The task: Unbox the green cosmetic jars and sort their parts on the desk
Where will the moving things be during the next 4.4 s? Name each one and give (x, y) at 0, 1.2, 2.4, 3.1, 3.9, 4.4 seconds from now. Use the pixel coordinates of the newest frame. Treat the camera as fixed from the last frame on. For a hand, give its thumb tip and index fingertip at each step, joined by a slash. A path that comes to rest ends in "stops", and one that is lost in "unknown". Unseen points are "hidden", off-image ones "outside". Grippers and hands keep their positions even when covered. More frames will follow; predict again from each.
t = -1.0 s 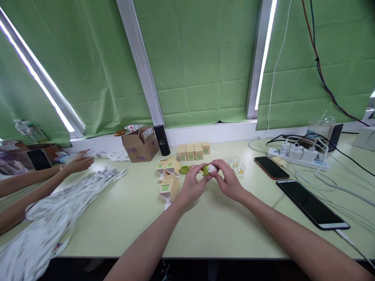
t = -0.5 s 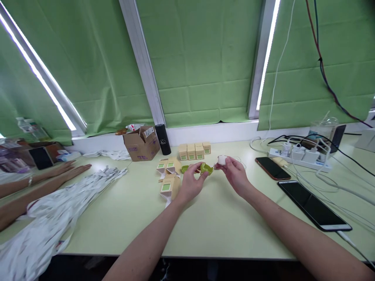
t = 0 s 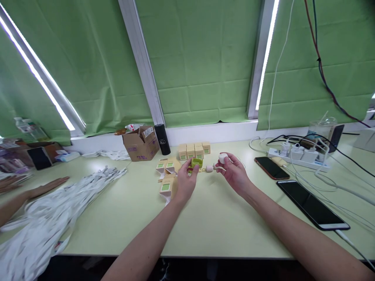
white inner cup: (223, 158) (217, 171) (217, 170) hidden hidden hidden
left hand: (198, 164)/(194, 158) (199, 165)/(194, 158) (199, 165)/(195, 159) (201, 167)/(195, 159) (205, 169)/(198, 159) (203, 166)/(205, 171)
right hand: (225, 158)/(222, 156) (224, 173)/(217, 170) (225, 172)/(214, 166) (212, 179)/(208, 167) (213, 174)/(208, 162) (208, 180)/(208, 163)

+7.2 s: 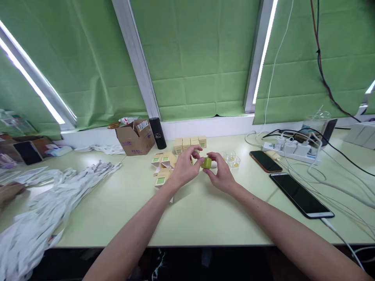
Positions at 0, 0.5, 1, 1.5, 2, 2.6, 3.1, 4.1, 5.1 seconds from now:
green jar shell: (207, 163) (205, 163) (204, 165) (205, 164) (203, 162) (202, 166) (204, 168) (201, 163) (183, 152)
left hand: (203, 158)/(204, 151) (199, 165)/(202, 163) (199, 165)/(200, 166) (199, 164)/(198, 154) (201, 166)/(200, 157) (203, 170)/(205, 159) (204, 170)/(208, 161) (199, 166)/(201, 157) (181, 152)/(186, 156)
right hand: (206, 169)/(207, 156) (205, 169)/(204, 159) (204, 170)/(201, 160) (205, 170)/(200, 158) (206, 167)/(205, 156) (208, 167)/(200, 165) (210, 165)/(204, 168) (208, 167)/(206, 171) (206, 165)/(203, 167)

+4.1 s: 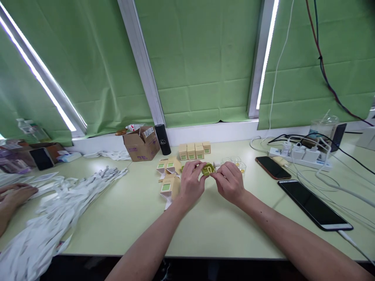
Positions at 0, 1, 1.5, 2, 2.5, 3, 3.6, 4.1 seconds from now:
green jar shell: (207, 169) (189, 158) (191, 160) (192, 168) (194, 176) stops
left hand: (205, 172)/(207, 163) (187, 158)/(191, 162) (193, 164)/(194, 167) unknown
right hand: (215, 173)/(212, 177) (211, 171)/(209, 173) (207, 174)/(205, 176) (210, 181)/(206, 183) (210, 182)/(206, 183) (212, 182)/(206, 183) (215, 173)/(212, 177) (207, 184)/(211, 189)

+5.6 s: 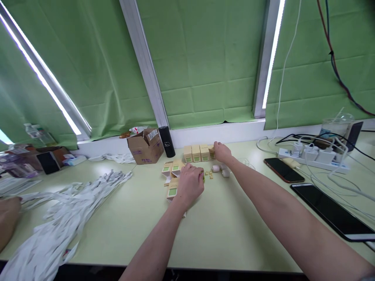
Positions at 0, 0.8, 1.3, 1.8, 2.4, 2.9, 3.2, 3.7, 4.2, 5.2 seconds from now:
small tan carton with green label: (213, 152) (215, 182) (216, 183) (217, 183) (218, 180) (211, 171) (211, 172) (214, 177) (216, 179) (218, 177)
left hand: (201, 174)/(205, 176) (211, 189)/(212, 165) (203, 190)/(211, 168) (207, 187)/(210, 168) (221, 188)/(211, 178) (209, 177)/(211, 173) (208, 178)/(214, 174) (215, 183)/(214, 173) (217, 186)/(216, 176) (219, 185)/(215, 172)
right hand: (216, 153)/(215, 147) (222, 187)/(218, 174) (230, 180)/(225, 172) (232, 182)/(224, 171) (233, 177)/(227, 168) (223, 177)/(222, 164) (221, 180)/(218, 164) (221, 182)/(220, 165) (223, 182)/(222, 166) (228, 175)/(230, 164)

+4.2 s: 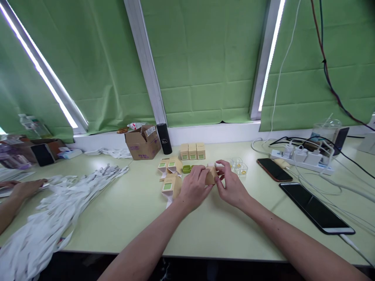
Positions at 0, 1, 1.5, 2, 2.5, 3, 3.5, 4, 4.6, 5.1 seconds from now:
small tan carton with green label: (210, 176) (211, 174) (212, 173) (210, 173) (209, 174) (207, 173) (205, 171) (197, 161) (197, 162) (201, 166)
green cosmetic jar in clear casing: hidden hidden hidden (210, 171) (212, 172) (215, 170) (220, 168) (220, 172) (214, 184) (216, 185)
left hand: (210, 182)/(210, 173) (212, 181)/(209, 169) (212, 180)/(213, 166) (210, 179)/(209, 161) (210, 179)/(212, 163) (209, 177)/(212, 162) (207, 176)/(210, 161) (198, 167)/(191, 153) (191, 160)/(195, 159) (197, 164)/(199, 159)
right hand: (216, 178)/(216, 164) (221, 172)/(223, 162) (234, 163)/(232, 156) (224, 172)/(215, 167) (216, 173)/(215, 174) (219, 169)/(220, 172) (227, 162)/(228, 165) (225, 163)/(225, 167) (217, 178)/(215, 179) (213, 173)/(211, 169)

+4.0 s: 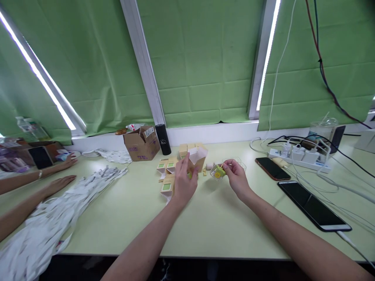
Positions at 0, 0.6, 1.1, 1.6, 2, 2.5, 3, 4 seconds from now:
small tan carton with green label: (196, 162) (195, 163) (199, 166) (211, 166) stops
green cosmetic jar in clear casing: (218, 172) (213, 184) stops
left hand: (197, 167)/(189, 153) (190, 161)/(194, 159) (196, 164)/(197, 159) (201, 168)/(201, 159) (209, 176)/(206, 161) (208, 175)/(205, 160) (208, 175)/(205, 161) (207, 175)/(206, 164)
right hand: (223, 163)/(224, 167) (216, 177)/(213, 179) (211, 173)/(210, 169) (217, 167)/(214, 168) (217, 166)/(216, 166) (215, 168)/(216, 165) (213, 171)/(214, 166) (217, 167)/(215, 166)

